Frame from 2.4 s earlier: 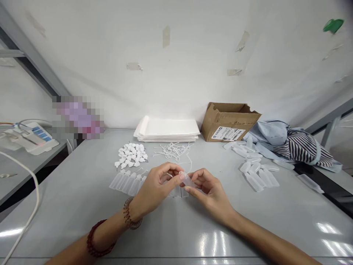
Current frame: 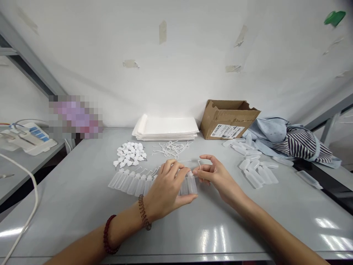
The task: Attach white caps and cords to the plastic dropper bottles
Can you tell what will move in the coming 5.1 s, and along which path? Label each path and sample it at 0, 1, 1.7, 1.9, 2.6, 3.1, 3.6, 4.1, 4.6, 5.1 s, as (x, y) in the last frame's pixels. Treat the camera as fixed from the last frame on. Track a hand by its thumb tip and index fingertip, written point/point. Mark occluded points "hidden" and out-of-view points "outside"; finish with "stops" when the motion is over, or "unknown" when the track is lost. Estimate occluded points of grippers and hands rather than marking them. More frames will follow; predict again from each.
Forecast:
left hand: (195, 195)/(192, 175) (193, 196)/(187, 179) (193, 195)/(187, 178) (192, 195)/(188, 177) (192, 197)/(186, 179) (193, 196)/(188, 179) (195, 196)/(189, 176) (172, 163)/(173, 166) (175, 160)/(176, 164) (169, 161)/(172, 164)
right hand: (193, 170)/(200, 159) (194, 172)/(194, 163) (192, 174)/(193, 162) (192, 173)/(193, 163) (192, 174)/(193, 164) (194, 174)/(193, 164) (194, 174)/(194, 164) (234, 156)/(231, 150) (247, 153)/(243, 149) (227, 152)/(216, 145)

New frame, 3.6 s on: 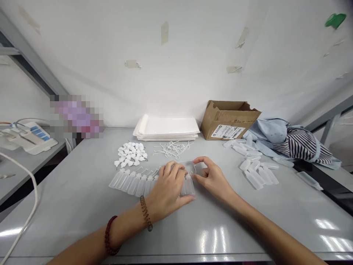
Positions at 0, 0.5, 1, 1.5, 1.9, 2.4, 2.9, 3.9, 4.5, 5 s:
translucent dropper bottle: (229, 144) (229, 144) (229, 144) (224, 145) (216, 153) (188, 171) (192, 173) stops
white plastic cord: hidden hidden (177, 153) (172, 152) (175, 147) (181, 154) (182, 157) (201, 163) stops
left hand: (195, 196)/(189, 176) (172, 163)/(173, 166) (175, 160)/(177, 164) (170, 162)/(172, 164) (171, 160)/(171, 164) (177, 167)/(177, 169) (183, 172)/(184, 169) (186, 182)/(192, 164) (189, 185)/(191, 174) (195, 190)/(191, 166)
right hand: (195, 175)/(194, 165) (234, 156)/(232, 151) (247, 154)/(243, 150) (227, 153)/(217, 146) (216, 155)/(214, 151) (193, 176)/(190, 170) (194, 177)/(192, 173) (191, 182)/(192, 168) (190, 184)/(191, 171) (190, 178)/(192, 171)

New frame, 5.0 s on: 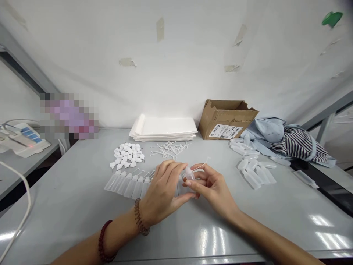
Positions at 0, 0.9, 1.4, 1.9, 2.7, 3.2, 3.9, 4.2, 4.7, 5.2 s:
translucent dropper bottle: (189, 175) (199, 184) (197, 186) stops
translucent dropper bottle: hidden (245, 164) (245, 164) (245, 164) (245, 164) (245, 164) (246, 163) (243, 165) (243, 156) (211, 166)
white plastic cord: (201, 166) (206, 169) (201, 172) (199, 175) (202, 175) (202, 175) (202, 175) (202, 175) (202, 175) hidden
white plastic cord: hidden hidden hidden hidden hidden hidden (172, 152) (170, 154) (167, 152) (184, 166)
left hand: (193, 192)/(189, 167) (200, 195)/(196, 177) (197, 196)/(194, 180) (200, 198)/(192, 180) (164, 156)/(167, 156) (169, 159)/(173, 161) (168, 159)/(174, 159) (169, 161)/(171, 164) (166, 154)/(168, 159) (185, 171)/(189, 164)
right hand: (188, 180)/(190, 172) (199, 173)/(202, 175) (198, 175)/(198, 178) (199, 175)/(195, 179) (216, 157)/(216, 158) (252, 162)/(257, 166) (248, 163)/(246, 160) (251, 166)/(244, 162) (235, 159)/(236, 158) (203, 169)/(201, 164)

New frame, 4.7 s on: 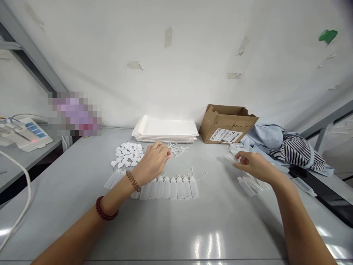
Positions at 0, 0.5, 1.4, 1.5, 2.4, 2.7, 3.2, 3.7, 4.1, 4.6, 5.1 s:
translucent dropper bottle: (242, 160) (212, 167) (203, 173) (203, 173) (203, 174) (201, 174) (201, 175) (199, 177) (199, 178) (199, 180) (204, 177)
white plastic cord: (168, 153) (185, 167) (187, 171) (186, 171) (180, 162) (178, 169) (179, 180) (183, 190) (189, 182) (195, 175) (202, 167)
left hand: (167, 155)/(169, 160) (186, 172)/(191, 165) (188, 175)/(192, 169) (189, 174)/(192, 168) (170, 149)/(173, 150) (180, 162)/(184, 163) (188, 168)/(189, 169) (189, 171)/(187, 174) (189, 176)/(190, 177) (193, 178)/(195, 180) (191, 180)/(194, 166)
right hand: (234, 164)/(235, 163) (203, 170)/(202, 166) (198, 175)/(192, 173) (199, 175)/(193, 174) (198, 177)/(193, 174) (196, 177)/(191, 174) (193, 177)/(189, 173) (190, 180)/(188, 175) (192, 183)/(188, 177) (192, 185)/(188, 173) (202, 167)/(196, 179)

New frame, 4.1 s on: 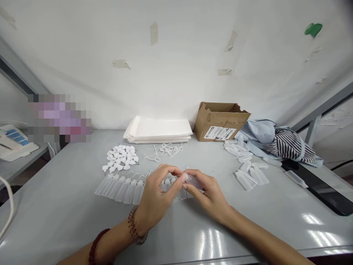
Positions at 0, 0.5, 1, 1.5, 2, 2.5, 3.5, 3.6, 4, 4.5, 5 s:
translucent dropper bottle: (191, 180) (191, 181) (195, 178) (193, 185) (192, 186) (192, 183) (197, 187) (198, 187) (195, 190) stops
white plastic cord: (182, 184) (188, 176) (195, 167) (205, 167) (198, 168) (202, 166) (208, 172) (205, 175) (202, 178) stops
left hand: (182, 177)/(183, 178) (185, 179)/(188, 181) (184, 181)/(186, 167) (197, 194)/(194, 174) (194, 192)/(193, 174) (190, 183)/(190, 171) (202, 196)/(195, 178) (203, 196)/(195, 178) (202, 199)/(191, 182) (200, 198)/(191, 182) (199, 197)/(191, 181)
right hand: (185, 184)/(181, 178) (186, 186)/(181, 174) (194, 167)/(189, 179) (200, 167)/(188, 192) (192, 172)/(185, 185) (190, 170)/(186, 177) (198, 177)/(201, 178) (200, 177)/(201, 180) (199, 180)/(197, 183) stops

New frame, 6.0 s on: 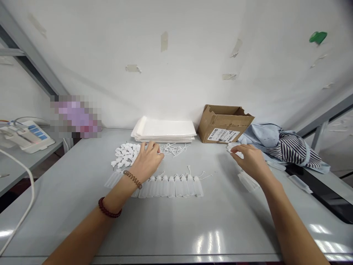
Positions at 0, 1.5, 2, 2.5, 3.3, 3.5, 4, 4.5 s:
translucent dropper bottle: (236, 153) (238, 153) (217, 157) (194, 169) (190, 172) (189, 171) (191, 170) (194, 168)
white plastic cord: hidden (167, 154) (174, 156) (183, 165) (187, 176) (188, 188) (187, 176) (185, 167)
left hand: (160, 156)/(161, 163) (166, 157)/(168, 159) (173, 159)/(176, 163) (183, 168)/(186, 163) (189, 174)/(191, 172) (186, 173)/(190, 171) (188, 176)/(189, 168) (181, 167)/(190, 166)
right hand: (233, 153)/(231, 155) (238, 155)/(234, 152) (211, 157)/(210, 151) (194, 173)/(194, 160) (197, 176)/(188, 169) (197, 176)/(188, 168) (199, 174)/(191, 169) (200, 171)/(194, 164)

